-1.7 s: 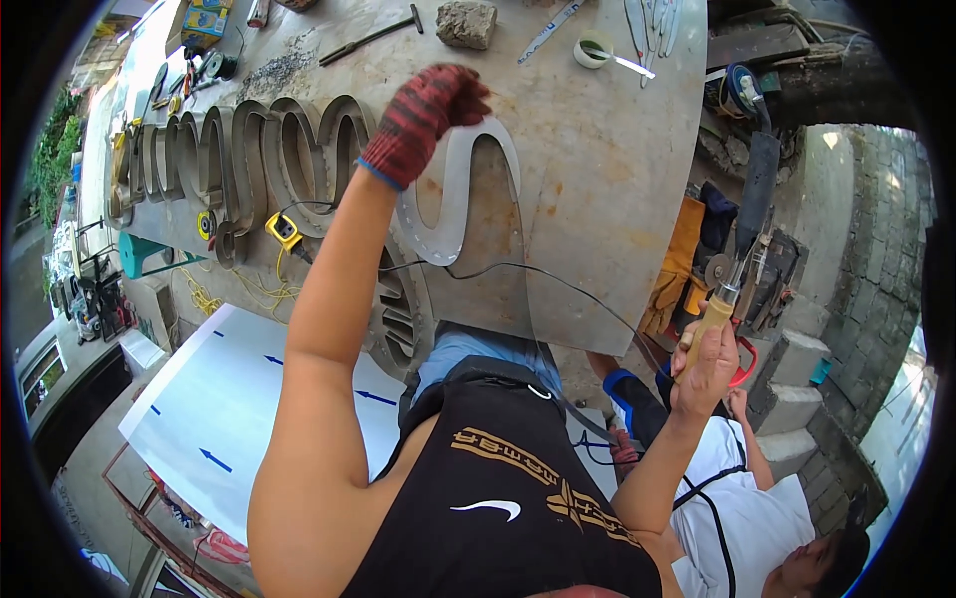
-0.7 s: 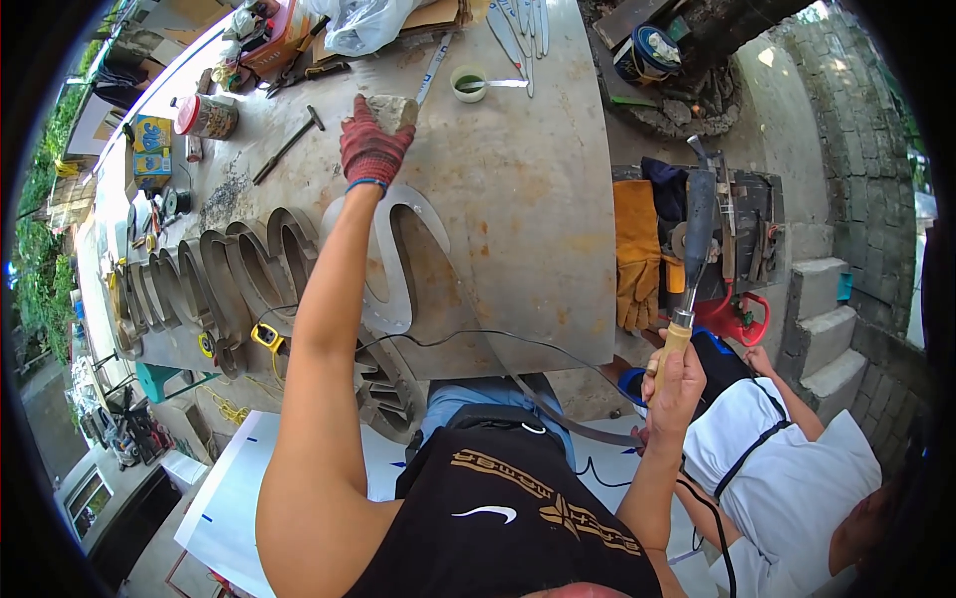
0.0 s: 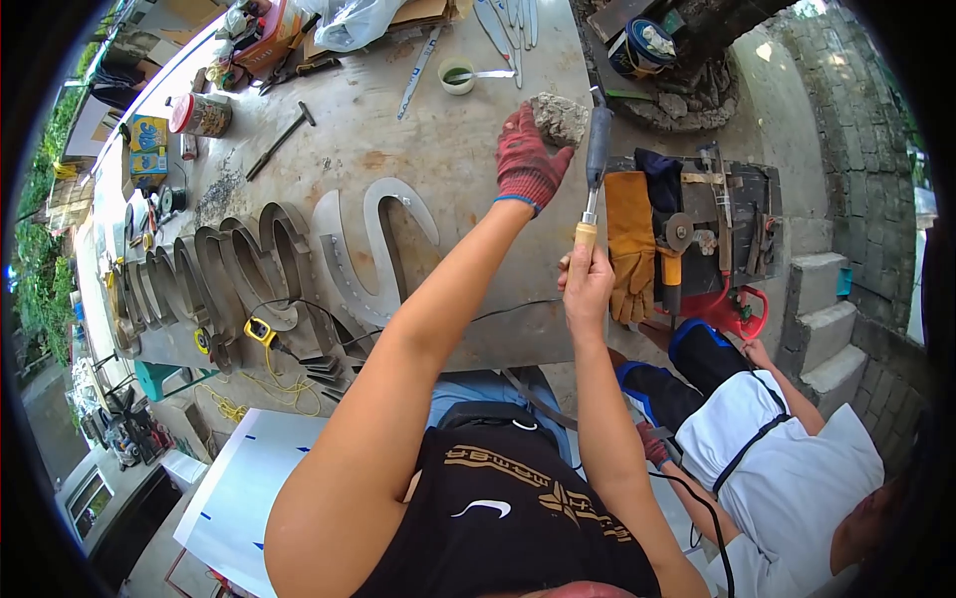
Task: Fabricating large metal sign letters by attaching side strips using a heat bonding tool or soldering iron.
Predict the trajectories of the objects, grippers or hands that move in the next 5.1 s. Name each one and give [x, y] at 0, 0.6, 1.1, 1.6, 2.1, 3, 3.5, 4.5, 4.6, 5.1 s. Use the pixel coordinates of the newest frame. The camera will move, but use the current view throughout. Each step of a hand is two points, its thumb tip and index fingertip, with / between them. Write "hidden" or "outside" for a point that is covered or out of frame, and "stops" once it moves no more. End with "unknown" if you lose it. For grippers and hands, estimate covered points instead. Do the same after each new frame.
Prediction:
soldering iron with wooden handle: [593, 187] [542, 154] [545, 150] [539, 178] stops
long flexible metal side strip: [500, 371] [500, 371] [500, 371] [500, 371] [500, 371] [500, 371] [500, 371] [477, 296] [474, 296] [468, 310]
left hand: [567, 151]/[520, 104] [418, 365]/[401, 330] [400, 447]/[379, 424] [377, 478]/[355, 463] [404, 480]/[387, 462] [457, 476]/[446, 455] [445, 465]/[430, 448] [451, 265]/[421, 249] [451, 263]/[423, 249] [449, 262]/[430, 247]
right hand: [581, 241]/[568, 254] [527, 203]/[530, 212] [529, 196]/[557, 192] [598, 297]/[613, 281] [707, 379]/[704, 358] [705, 395]/[699, 382] [657, 386]/[650, 375] [474, 324]/[472, 292] [473, 329]/[468, 296] [466, 336]/[457, 302]

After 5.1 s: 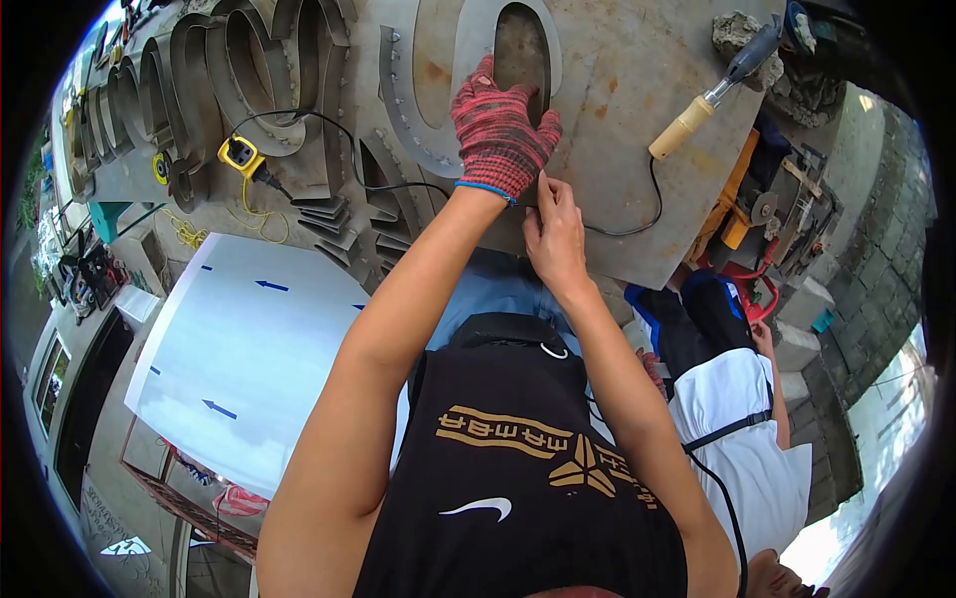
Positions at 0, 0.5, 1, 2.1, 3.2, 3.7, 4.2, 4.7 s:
long flexible metal side strip: [541, 179] [542, 209] [519, 206] [559, 221] [571, 218] stops
left hand: [552, 117]/[530, 87] [554, 109]/[536, 91] [542, 105]/[521, 86] [564, 107]/[544, 95] [574, 108]/[550, 93] [558, 125]/[539, 90] [558, 125]/[538, 92] [557, 117]/[540, 89]
right hand: [534, 212]/[540, 168] [531, 215]/[542, 171] [524, 221]/[540, 168] [539, 221]/[544, 181] [553, 216]/[556, 184] stops

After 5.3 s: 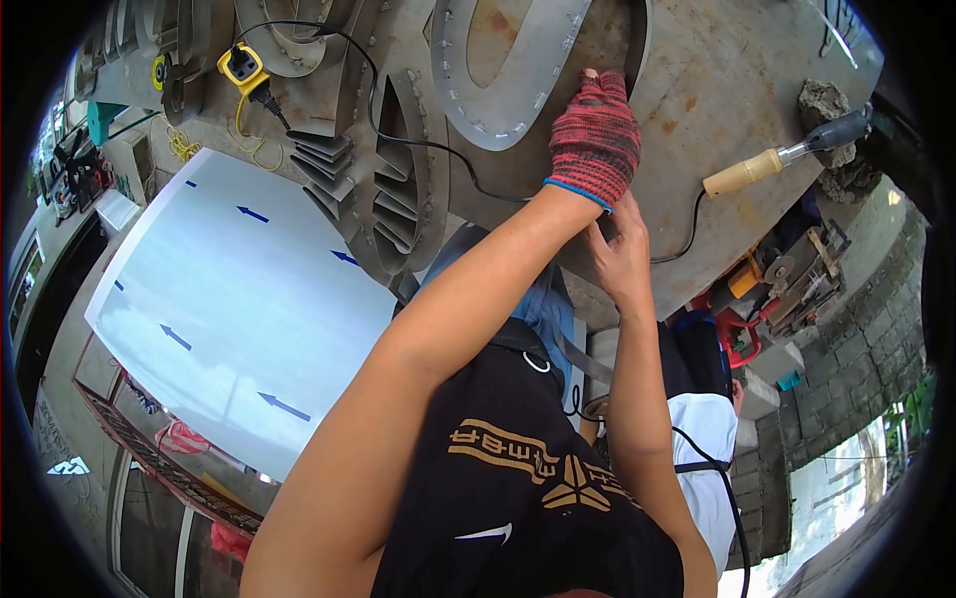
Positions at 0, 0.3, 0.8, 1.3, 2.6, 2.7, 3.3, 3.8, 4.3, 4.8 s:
long flexible metal side strip: [606, 226] [601, 225] [608, 215] [554, 257] [565, 319] [564, 322] [581, 349] [553, 270] stops
right hand: [588, 217]/[594, 188] [583, 218]/[590, 189] [593, 207]/[606, 172] [654, 98]/[641, 76] outside outside [649, 61]/[656, 55] [647, 50]/[653, 40] outside/[776, 1] [818, 4]/[809, 13]

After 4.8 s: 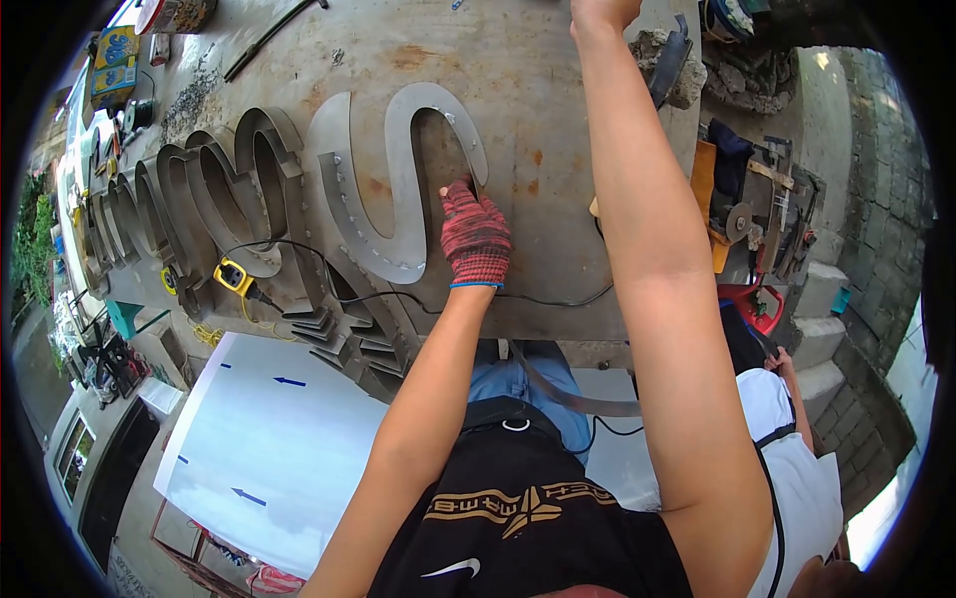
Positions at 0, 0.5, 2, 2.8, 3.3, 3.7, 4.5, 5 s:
thin metal flux applicator: hidden hidden [506, 117] [516, 120] [515, 117] [507, 118] [516, 131] [608, 30]
right hand: outside outside [515, 111]/[511, 119] [532, 108]/[530, 111] [535, 101]/[536, 115] [527, 105]/[538, 129] [529, 121]/[539, 148] [626, 22]/[607, 31]

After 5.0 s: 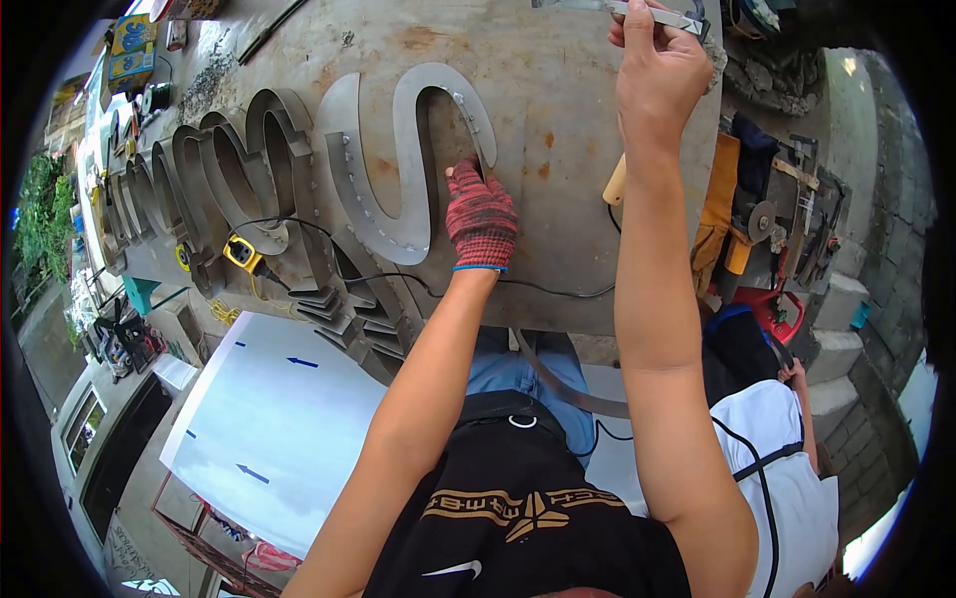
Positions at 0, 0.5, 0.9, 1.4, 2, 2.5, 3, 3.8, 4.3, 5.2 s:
soldering iron with wooden handle: [617, 176] [617, 176] [617, 176] [617, 176] [617, 176] [617, 176] [617, 176] [617, 176] [617, 176] [593, 188]
thin metal flux applicator: [620, 7] outside outside [528, 115] [532, 104] [541, 107] [529, 106] hidden hidden hidden
right hand: outside/[617, 7] outside outside [538, 105]/[531, 109] [547, 96]/[539, 99] [548, 98]/[546, 101] [537, 97]/[535, 105] outside [636, 163]/[666, 160] [634, 248]/[640, 226]

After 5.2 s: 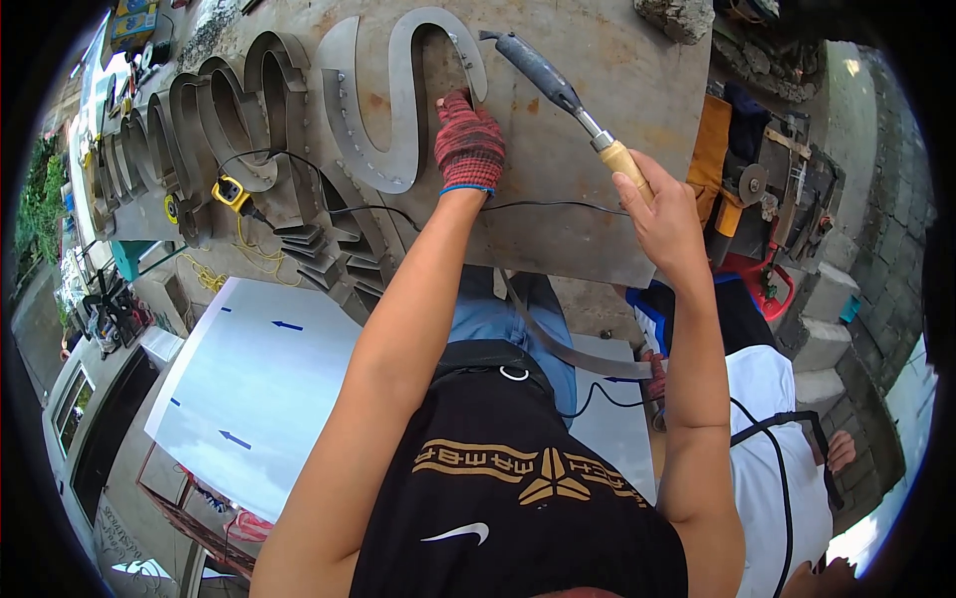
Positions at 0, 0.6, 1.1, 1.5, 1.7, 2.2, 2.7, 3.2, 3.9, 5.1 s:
soldering iron with wooden handle: [580, 115] [566, 109] [565, 107] [561, 103] stops
right hand: [621, 174]/[627, 157] [612, 155]/[615, 142] [608, 152]/[613, 138] [605, 148]/[614, 141] [609, 143]/[619, 144] [615, 143]/[627, 147] [612, 142]/[626, 143] [604, 144]/[621, 141] [615, 143]/[624, 138] [604, 143]/[617, 131]

